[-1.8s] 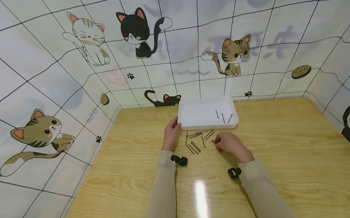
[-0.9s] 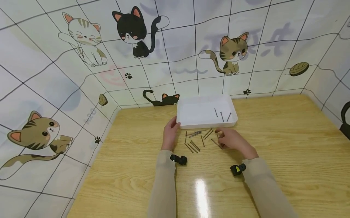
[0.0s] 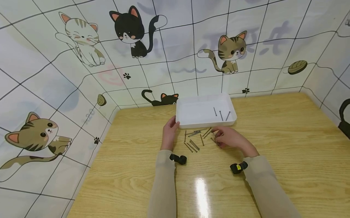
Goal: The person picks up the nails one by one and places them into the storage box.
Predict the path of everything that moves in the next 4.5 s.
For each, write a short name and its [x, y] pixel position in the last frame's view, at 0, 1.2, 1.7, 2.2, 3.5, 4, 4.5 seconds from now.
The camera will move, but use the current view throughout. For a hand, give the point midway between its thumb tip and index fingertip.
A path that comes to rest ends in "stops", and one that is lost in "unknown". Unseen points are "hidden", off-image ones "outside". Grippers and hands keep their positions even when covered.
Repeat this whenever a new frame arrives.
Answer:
dark metal nail: [215, 137] [215, 136] [213, 117] [210, 114] [212, 118] stops
right hand: [216, 135] [215, 132] [213, 115] [212, 111] [215, 116] stops

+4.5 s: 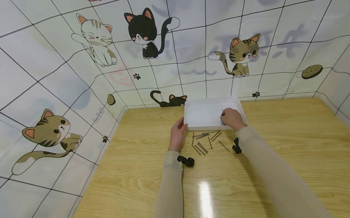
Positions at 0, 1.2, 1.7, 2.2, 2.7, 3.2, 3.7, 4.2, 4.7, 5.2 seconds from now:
right hand: [224, 117] [227, 113] [227, 122] [225, 127] [224, 134] [224, 139] [224, 143] [227, 144] [227, 143] [227, 141]

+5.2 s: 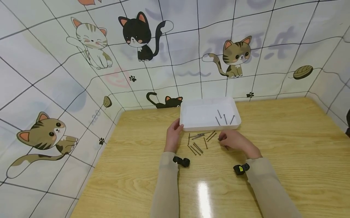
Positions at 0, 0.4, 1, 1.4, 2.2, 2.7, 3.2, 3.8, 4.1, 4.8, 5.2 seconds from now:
dark metal nail: [222, 143] [221, 142] [222, 130] [219, 115] [218, 111] [217, 112] [218, 112] [217, 113] [217, 112] [221, 114] [221, 114]
right hand: [222, 141] [221, 140] [221, 128] [220, 112] [219, 109] [219, 111] [220, 114] [219, 112] [220, 110] [218, 105] [218, 111]

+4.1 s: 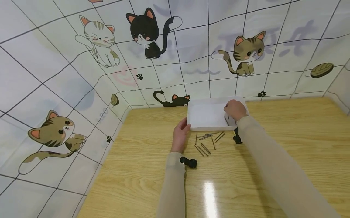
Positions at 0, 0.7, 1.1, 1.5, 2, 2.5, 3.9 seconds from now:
right hand: [229, 109] [227, 104] [227, 111] [228, 117] [227, 123] [225, 127] [225, 138]

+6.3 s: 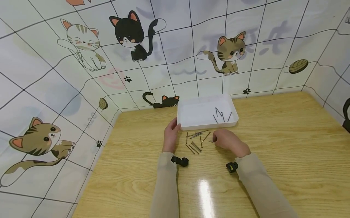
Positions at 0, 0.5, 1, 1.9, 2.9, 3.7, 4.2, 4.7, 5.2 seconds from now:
dark metal nail: [212, 142] [214, 141] [215, 139] [216, 128] [216, 112] [211, 109] [211, 110] [209, 111] [208, 112]
right hand: [217, 143] [218, 143] [217, 140] [217, 127] [219, 111] [212, 105] [213, 109] stops

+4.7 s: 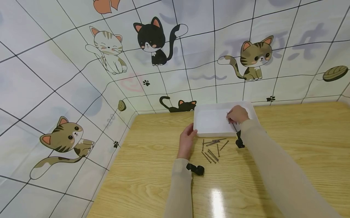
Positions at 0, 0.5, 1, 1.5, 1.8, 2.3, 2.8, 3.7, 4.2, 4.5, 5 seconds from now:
dark metal nail: [224, 146] [224, 146] [224, 146] [224, 146] [224, 146] [224, 146] [224, 146] [224, 146] [224, 148] [224, 152] [226, 155]
right hand: [231, 118] [231, 117] [231, 113] [230, 116] [230, 121] [230, 131] [228, 139] [229, 147] [228, 147] [228, 153] [229, 156]

